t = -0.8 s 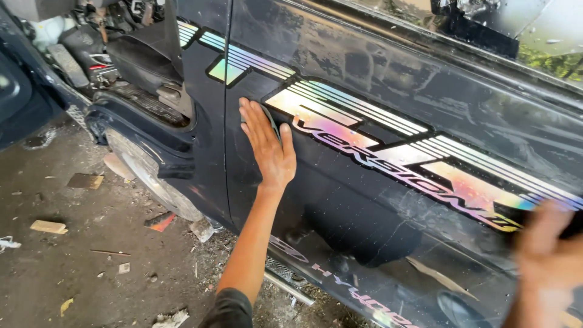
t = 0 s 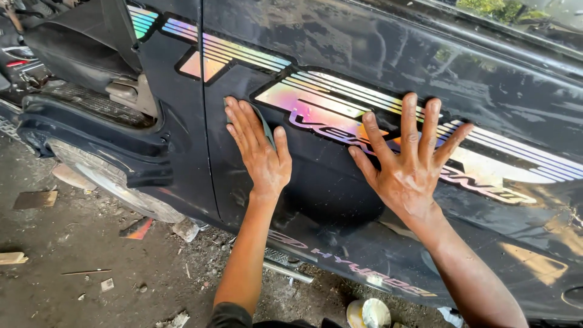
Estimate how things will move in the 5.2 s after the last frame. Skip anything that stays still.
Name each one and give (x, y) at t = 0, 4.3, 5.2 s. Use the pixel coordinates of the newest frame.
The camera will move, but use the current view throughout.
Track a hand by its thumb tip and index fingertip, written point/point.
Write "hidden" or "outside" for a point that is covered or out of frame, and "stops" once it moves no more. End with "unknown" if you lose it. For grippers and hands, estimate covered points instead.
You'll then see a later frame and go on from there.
folded grey-green sandpaper: (261, 125) hidden (334, 170)
left hand: (280, 127)/(243, 102) (418, 222)/(404, 178) (312, 114)/(301, 83)
right hand: (356, 149)/(368, 113) (514, 155)/(552, 145) (335, 178)/(360, 157)

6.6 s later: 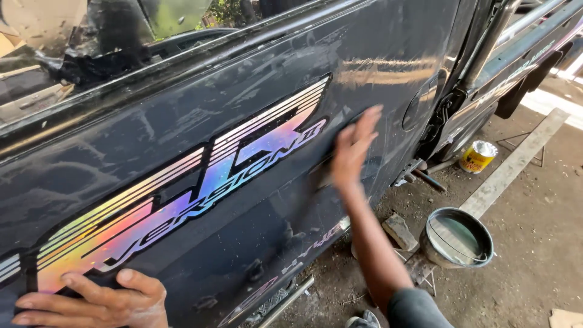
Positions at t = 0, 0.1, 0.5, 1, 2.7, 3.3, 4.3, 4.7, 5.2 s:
folded grey-green sandpaper: (351, 128) (302, 169) (373, 137) (477, 282) (401, 266) hidden outside outside outside
left hand: (116, 277)/(65, 272) (116, 277)/(67, 271) (118, 289)/(55, 311) (342, 199)/(325, 186) (406, 258)/(401, 251) (207, 254)/(158, 267) outside/(186, 323) outside outside/(262, 320)
right hand: (348, 132)/(373, 113) (308, 166)/(328, 135) (383, 145)/(375, 129) (475, 272)/(476, 268) (405, 263)/(396, 259) (233, 188)/(233, 176) (261, 272)/(261, 257) outside/(284, 327) outside/(271, 292)

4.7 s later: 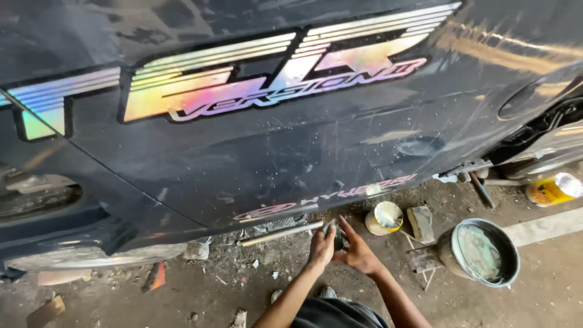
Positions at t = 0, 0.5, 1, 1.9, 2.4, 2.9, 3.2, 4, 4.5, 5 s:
folded grey-green sandpaper: (337, 237) (334, 215) hidden hidden (369, 90) hidden hidden hidden hidden hidden
left hand: (329, 225)/(332, 219) (328, 213)/(336, 199) (208, 156)/(187, 140) (220, 142)/(164, 119) (225, 144)/(167, 116) (224, 142)/(164, 115) (221, 143)/(159, 119) stops
right hand: (333, 254)/(342, 216) (334, 228)/(350, 183) (385, 115)/(422, 100) (301, 116)/(332, 95) (332, 97)/(365, 69) (343, 86)/(381, 63) (342, 104)/(385, 88) (293, 119)/(320, 94) (279, 134)/(286, 106) (354, 100)/(399, 84)

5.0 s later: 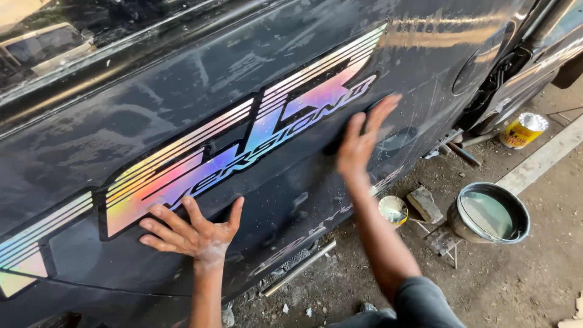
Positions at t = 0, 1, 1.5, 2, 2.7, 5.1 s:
folded grey-green sandpaper: hidden hidden hidden hidden (284, 254) outside
left hand: (238, 200)/(183, 197) (239, 203)/(187, 195) (235, 205)/(180, 207) (225, 218)/(187, 212) (268, 263)/(254, 227) outside
right hand: (345, 123)/(376, 101) (351, 140)/(374, 103) (349, 127)/(370, 104) (279, 194)/(307, 168) (278, 236)/(278, 239) unknown

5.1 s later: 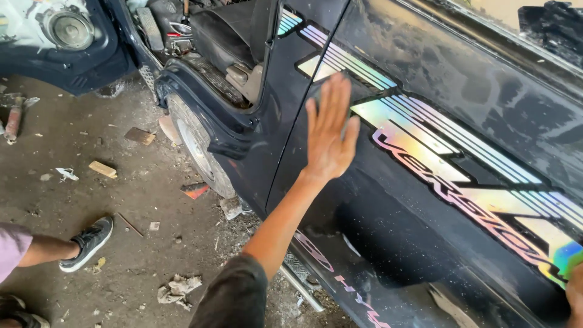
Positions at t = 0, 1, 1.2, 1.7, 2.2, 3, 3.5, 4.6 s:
folded grey-green sandpaper: (321, 97) (377, 178) (303, 115) (340, 132) hidden hidden hidden (352, 160)
left hand: (346, 123)/(331, 90) (383, 173)/(358, 144) (334, 133)/(308, 114) (346, 133)/(321, 109) (373, 137)/(349, 105) (396, 188)/(382, 154) (397, 175)/(367, 144) (382, 170)/(361, 139)

